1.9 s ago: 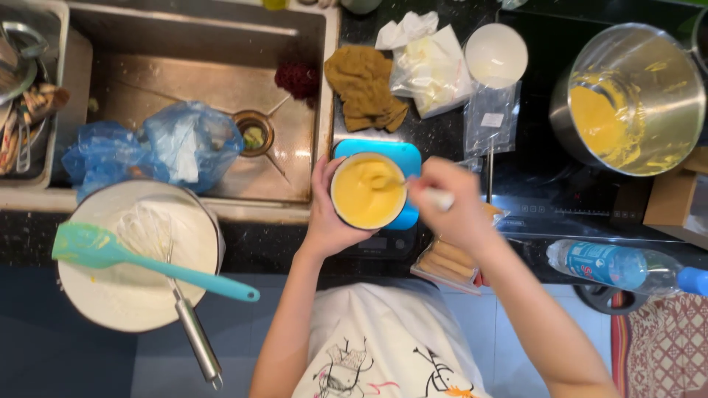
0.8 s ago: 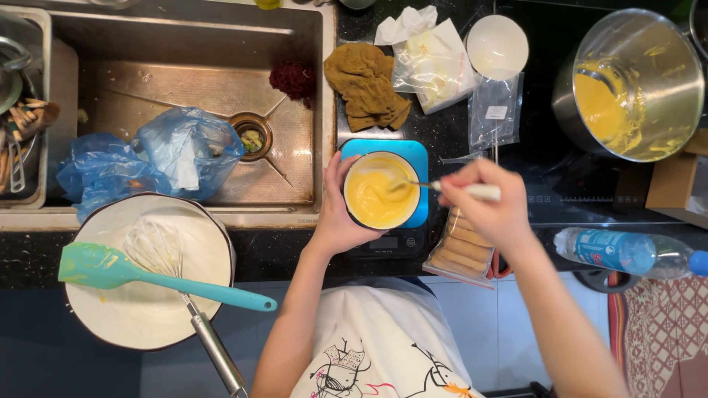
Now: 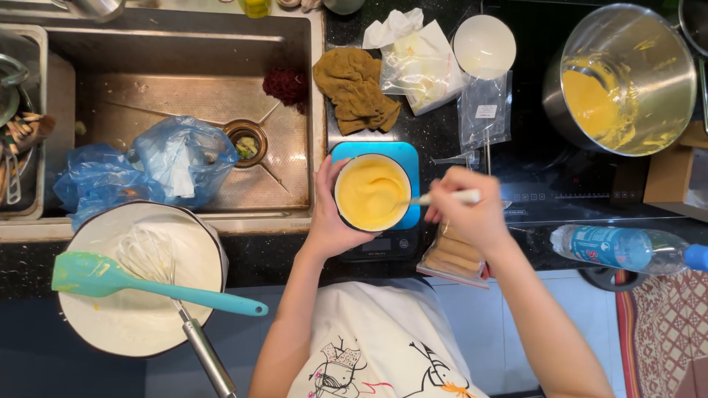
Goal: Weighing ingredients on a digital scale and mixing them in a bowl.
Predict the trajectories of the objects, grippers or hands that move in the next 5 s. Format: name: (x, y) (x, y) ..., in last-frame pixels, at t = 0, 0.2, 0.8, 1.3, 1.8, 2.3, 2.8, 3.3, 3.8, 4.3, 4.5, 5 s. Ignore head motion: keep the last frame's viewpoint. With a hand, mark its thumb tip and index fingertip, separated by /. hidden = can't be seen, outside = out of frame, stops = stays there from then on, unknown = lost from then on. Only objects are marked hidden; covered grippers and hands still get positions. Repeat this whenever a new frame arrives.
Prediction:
white-handled spoon: (429, 199) (417, 202) (395, 199) (423, 169) (432, 230) (406, 247) (404, 253) (422, 212) (442, 212) (421, 242) (417, 252) (401, 216)
left hand: (380, 229)/(328, 155) (382, 230)/(329, 155) (380, 235)/(331, 153) (387, 230)/(329, 159) (390, 229)/(343, 183) (393, 229)/(345, 187) (392, 226)/(343, 185) (391, 226)/(344, 176) (390, 216)/(344, 170) (391, 212)/(340, 170) (391, 209)/(338, 169) (392, 210)/(328, 173)
right hand: (425, 189)/(431, 204) (419, 188)/(427, 201) (399, 208)/(406, 203) (420, 170)/(432, 170) (433, 221)/(448, 235) (403, 238)/(415, 258) (403, 261)/(419, 264) (429, 232)/(441, 222) (449, 232)/(463, 227) (426, 248)/(442, 259) (422, 251)/(434, 268) (409, 211)/(422, 219)

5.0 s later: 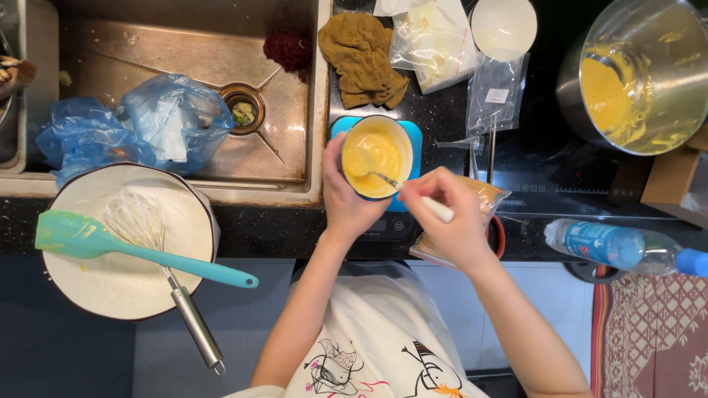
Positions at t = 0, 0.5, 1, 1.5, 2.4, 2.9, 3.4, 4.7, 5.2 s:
small bowl of yellow mixture: (376, 158) (377, 164) (391, 159) (483, 121) (595, 180) stops
white-handled spoon: (406, 191) (426, 166) (449, 165) (523, 149) (636, 209) stops
blue digital scale: (374, 179) (374, 179) (374, 179) (374, 179) (374, 179) (374, 179) (374, 179) (694, 314) (697, 303)
left hand: (395, 186)/(333, 141) (388, 193)/(320, 142) (400, 188)/(328, 129) (465, 164)/(433, 77) (477, 140)/(439, 68) (337, 168)/(318, 153) (321, 162)/(308, 155) (631, 313)/(604, 273) (586, 267)/(568, 260)
right hand: (416, 187)/(428, 196) (422, 172)/(433, 171) (437, 165)/(445, 167) (532, 133)/(512, 119) (555, 142)/(547, 134) (441, 220)/(444, 227) (396, 182)/(420, 156) (672, 296)/(663, 273) (689, 234)/outside

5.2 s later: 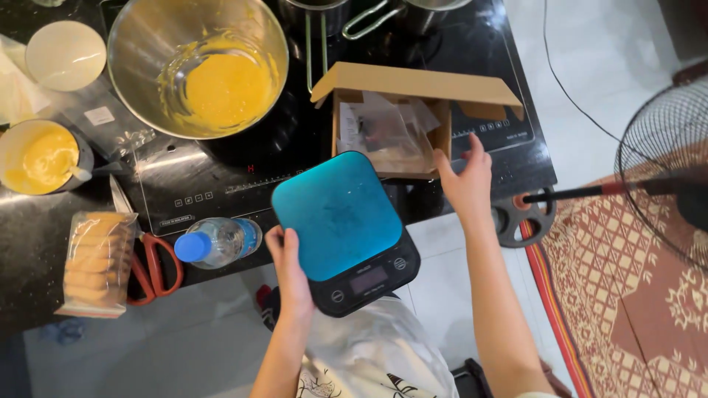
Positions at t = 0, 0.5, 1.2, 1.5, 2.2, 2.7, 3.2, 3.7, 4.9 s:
blue digital scale: (344, 231) (320, 180) (370, 138) (287, 97) stops
open cardboard box: (396, 124) (490, 112) (440, 97) (414, 99) (391, 101) (390, 62) stops
large white bowl of cream: outside outside outside outside outside outside outside outside (92, 251)
teal silicone spatula: outside outside outside outside outside outside outside outside (61, 175)
left hand: (288, 231)/(290, 230) (279, 190)/(276, 189) (336, 133)/(332, 137) (324, 140)/(324, 131) (317, 160)/(300, 143) (342, 209)/(316, 171) (72, 359)/(38, 311) outside (23, 310)/(27, 267)
right hand: (439, 155)/(465, 137) (522, 171)/(521, 187) (483, 147)/(481, 158) (462, 142)/(462, 151) (437, 138)/(437, 146) (387, 187)/(399, 157) (159, 276)/(152, 267) outside (110, 222)/(111, 207)

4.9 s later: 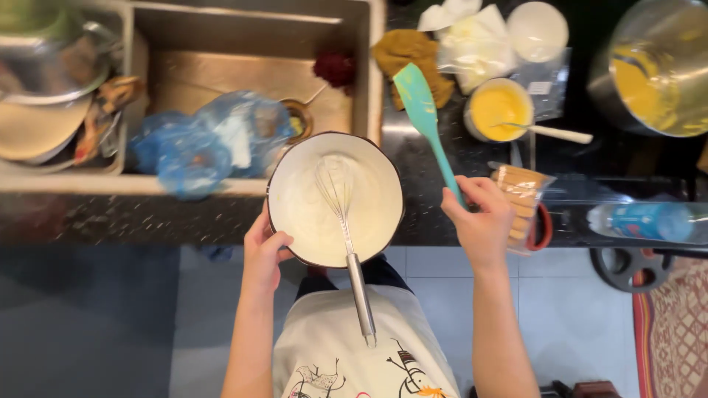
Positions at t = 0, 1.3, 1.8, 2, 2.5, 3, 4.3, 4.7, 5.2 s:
large white bowl of cream: (335, 200) (427, 162) (431, 155) (431, 155) (426, 155) (423, 150) (425, 158) (437, 159) (433, 163)
metal whisk: (348, 243) (432, 199) (468, 204) (472, 187) (473, 185) (460, 206) (481, 204) (487, 199) (478, 221)
teal silicone spatula: (434, 138) (506, 125) stops
left hand: (289, 240)/(281, 196) (378, 193)/(378, 168) (378, 171)/(377, 147) (377, 172)/(376, 144) (375, 160)/(378, 126) (375, 157)/(375, 126) (381, 155)/(381, 126) (393, 157)/(392, 126) (386, 161)/(384, 132)
right hand: (446, 193)/(453, 180) (436, 259)/(451, 208) (504, 221)/(496, 209) (504, 209)/(499, 193) (505, 208)/(497, 193) (522, 229)/(514, 224) (510, 240)/(512, 256) (519, 233)/(518, 247) (528, 227)/(541, 251)

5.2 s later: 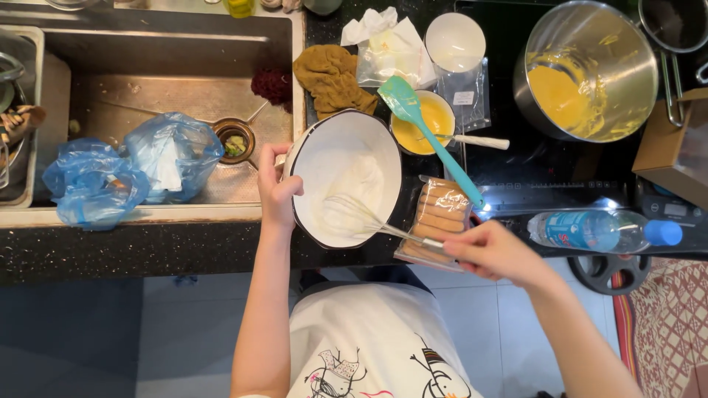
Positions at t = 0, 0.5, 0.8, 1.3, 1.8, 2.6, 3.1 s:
metal whisk: (403, 233) (405, 207) (394, 235) (405, 213) (427, 177) (412, 196) (403, 216)
left hand: (294, 181)/(292, 151) (297, 170)/(296, 143) (297, 169)/(296, 143) (295, 174)/(294, 147) (280, 191)/(296, 162) (273, 192)/(290, 158) (288, 189)/(291, 155)
right hand: (449, 237)/(464, 260) (440, 246)/(455, 271) (438, 247)/(438, 264) (441, 248)/(444, 260) (483, 214)/(468, 199) (476, 235)/(467, 219) (429, 235)/(429, 222)

